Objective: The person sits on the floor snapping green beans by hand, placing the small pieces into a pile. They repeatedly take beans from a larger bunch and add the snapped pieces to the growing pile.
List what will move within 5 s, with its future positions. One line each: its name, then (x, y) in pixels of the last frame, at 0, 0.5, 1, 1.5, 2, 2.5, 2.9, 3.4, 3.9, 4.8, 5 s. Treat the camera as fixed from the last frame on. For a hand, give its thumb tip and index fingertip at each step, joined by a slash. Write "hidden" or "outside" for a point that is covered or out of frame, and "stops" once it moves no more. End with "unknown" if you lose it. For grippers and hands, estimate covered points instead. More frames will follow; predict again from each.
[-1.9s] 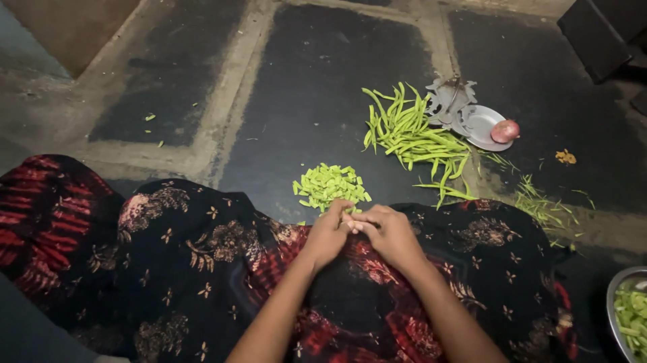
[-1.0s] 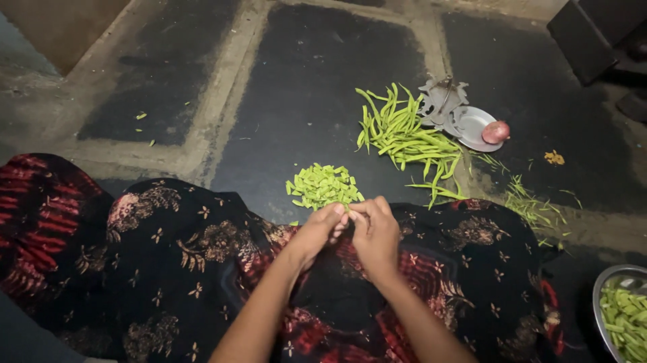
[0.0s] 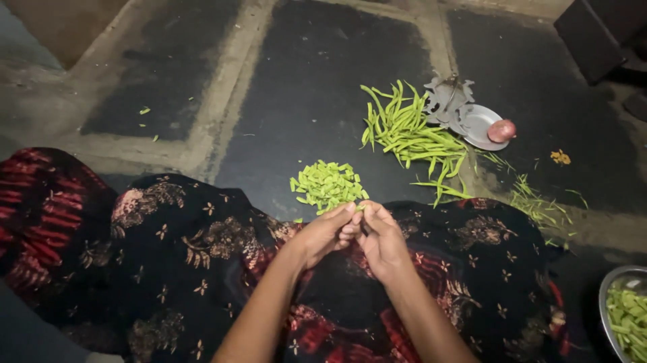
short green bean: (359, 208) (362, 210) (356, 214) (352, 210) (355, 212) (328, 208) hidden hidden hidden hidden hidden
thin green bean: (428, 185) (428, 185) (428, 185) (428, 185) (428, 185) (428, 185) (428, 185) (428, 185) (417, 172) (409, 185) (410, 192)
long green bean: (441, 186) (441, 186) (441, 186) (441, 186) (441, 186) (441, 186) (441, 186) (441, 186) (417, 174) (400, 170) (400, 170)
left hand: (353, 205)/(357, 220) (357, 207)/(359, 225) (356, 212)/(352, 229) (346, 206)/(351, 226) (350, 211)/(357, 232) (325, 197)/(333, 208) (323, 178)/(322, 176) (326, 193)/(323, 190) (329, 194)/(326, 191) (326, 198)/(325, 197) (326, 199)/(325, 198)
right hand: (369, 209)/(361, 207) (373, 208)/(365, 212) (430, 195)/(425, 191) (364, 211)/(362, 207) (362, 213)/(368, 215) (362, 216)/(368, 218) (474, 189)/(484, 182) (453, 209)/(455, 189) (421, 190)/(422, 170) (426, 190)/(430, 172) (432, 203)/(433, 189)

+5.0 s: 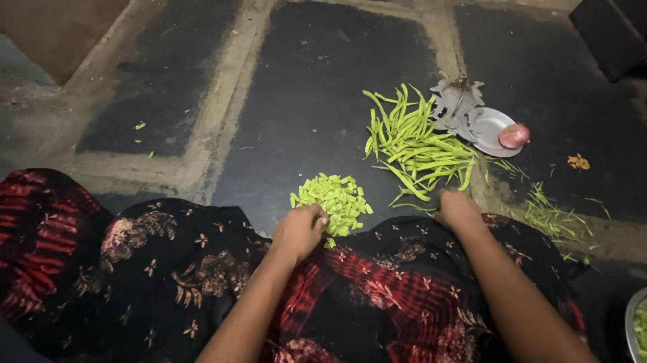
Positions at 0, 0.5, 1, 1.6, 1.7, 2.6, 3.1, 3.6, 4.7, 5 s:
thin green bean: (414, 207) (432, 205) (352, 232) (351, 240) (351, 239) (347, 235) (331, 232) (339, 238) (346, 234) (328, 227)
left hand: (323, 219)/(322, 216) (327, 219)/(325, 216) (343, 234)/(350, 225) (347, 238)/(346, 234) (347, 237)/(345, 233) (341, 237)/(337, 236) (333, 224)/(335, 220) (342, 231)/(337, 226) (335, 240)/(341, 235) (329, 219)/(329, 234)
right hand: (440, 216)/(440, 201) (435, 198)/(432, 193) (363, 228)/(363, 223) (365, 233)/(367, 230) (363, 234)/(365, 233) (350, 235)/(353, 238) (446, 199)/(486, 193) (347, 238)/(345, 232) (359, 244)/(355, 240) (361, 223)/(356, 208)

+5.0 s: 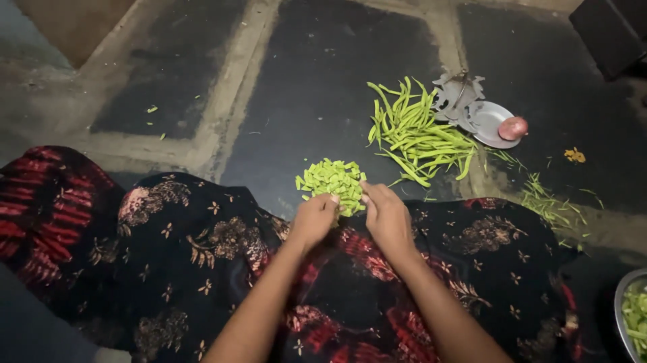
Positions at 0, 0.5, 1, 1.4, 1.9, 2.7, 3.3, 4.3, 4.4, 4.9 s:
thin green bean: (337, 201) (346, 206) (352, 206) (342, 201) (346, 207) (348, 205) (346, 209) (347, 204) (346, 205) (348, 193)
left hand: (336, 197)/(336, 212) (345, 207)/(340, 209) (349, 203)/(348, 219) (338, 191)/(344, 209) (342, 206)/(361, 213) (343, 198)/(358, 209) (346, 210)/(344, 221) (343, 198)/(345, 218) (342, 200)/(343, 219) (346, 190)/(355, 203)
right hand: (367, 199)/(362, 185) (353, 212)/(350, 205) (355, 212)/(355, 209) (359, 198)/(359, 188) (352, 213)/(350, 205) (366, 198)/(366, 182) (353, 215)/(351, 211) (349, 211)/(352, 203) (353, 209)/(356, 204) (361, 196)/(361, 192)

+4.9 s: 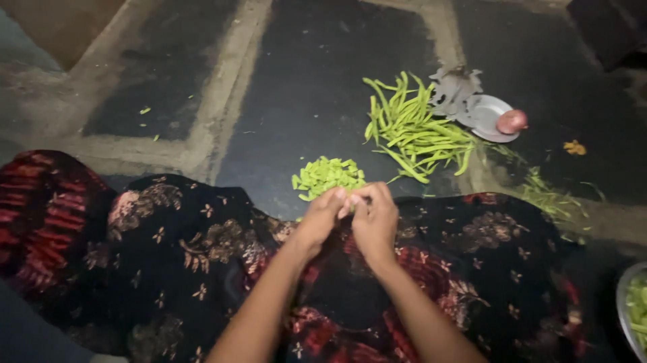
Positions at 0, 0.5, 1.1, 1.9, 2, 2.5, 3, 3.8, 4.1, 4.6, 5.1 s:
thin green bean: (346, 194) (336, 185) hidden hidden hidden hidden hidden hidden hidden hidden hidden
long curved green bean: hidden hidden (403, 175) (321, 222) (327, 223) (329, 231) (323, 231) (324, 237) (325, 236) (351, 220) (354, 208)
left hand: (343, 190)/(352, 203) (330, 189)/(325, 183) (334, 189)/(336, 194) (330, 192)/(337, 197) (340, 204)/(346, 212) (344, 209)/(347, 217) (335, 204)/(338, 209) (341, 201)/(353, 217) (344, 201)/(358, 216) (352, 218)/(351, 234) (355, 208)/(354, 223)
right hand: (358, 196)/(358, 192) (350, 185)/(348, 175) (416, 181)/(418, 172) (363, 207)/(351, 205) (367, 200)/(365, 189) (356, 207)/(351, 208) (338, 217)/(341, 212) (427, 190)/(437, 167) (353, 218)/(348, 206) (362, 218)/(359, 214) (364, 210)/(358, 210)

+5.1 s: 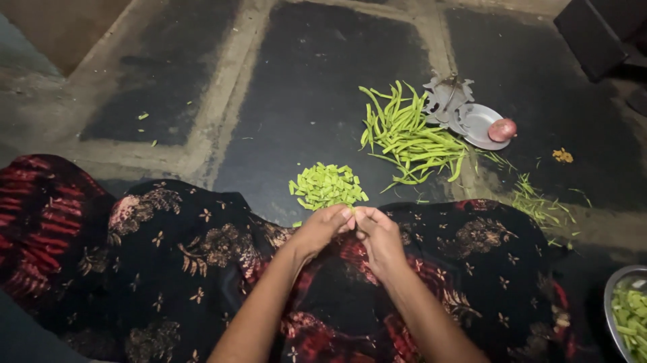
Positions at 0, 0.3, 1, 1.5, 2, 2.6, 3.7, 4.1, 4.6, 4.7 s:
long curved green bean: (351, 212) (346, 212) (348, 208) (350, 209) (348, 209) (340, 210) (342, 208) (341, 203) (335, 204) (334, 202)
left hand: (351, 211)/(351, 227) (345, 205)/(349, 220) (345, 206)/(346, 222) (345, 205)/(348, 224) (345, 206)/(348, 227) (339, 201)/(348, 225) (339, 203)/(339, 214) (332, 199)/(340, 208) (332, 192)/(340, 210) (333, 191)/(339, 210)
right hand: (360, 213)/(354, 214) (364, 200)/(359, 200) (355, 209)/(350, 208) (375, 198)/(367, 193) (355, 211)/(356, 210) (474, 183)/(451, 182) (348, 212)/(350, 210) (349, 199)/(345, 202) (358, 185)/(358, 175) (358, 187)/(356, 176)

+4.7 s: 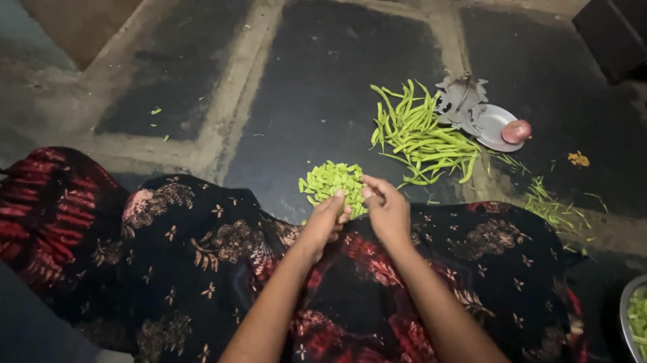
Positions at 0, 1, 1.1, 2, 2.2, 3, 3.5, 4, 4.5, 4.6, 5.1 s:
long curved green bean: (342, 204) (330, 207) (334, 209) (353, 216) (353, 218) (347, 213) (346, 207) (346, 209) (330, 203) (329, 203) (338, 213)
left hand: (341, 192)/(347, 211) (330, 196)/(338, 209) (330, 197)/(341, 213) (352, 220)/(347, 220) (352, 219)/(347, 220) (350, 213)/(348, 213) (344, 206)/(348, 209) (343, 206)/(345, 213) (328, 197)/(336, 202) (329, 199)/(339, 205) (338, 212)/(343, 219)
right hand: (366, 189)/(365, 178) (346, 216)/(345, 215) (409, 186)/(404, 187) (363, 219)/(360, 210) (354, 224)/(356, 214) (356, 215)/(358, 211) (366, 190)/(364, 189) (350, 209)/(352, 205) (372, 207)/(368, 205) (438, 184)/(428, 179) (344, 222)/(338, 209)

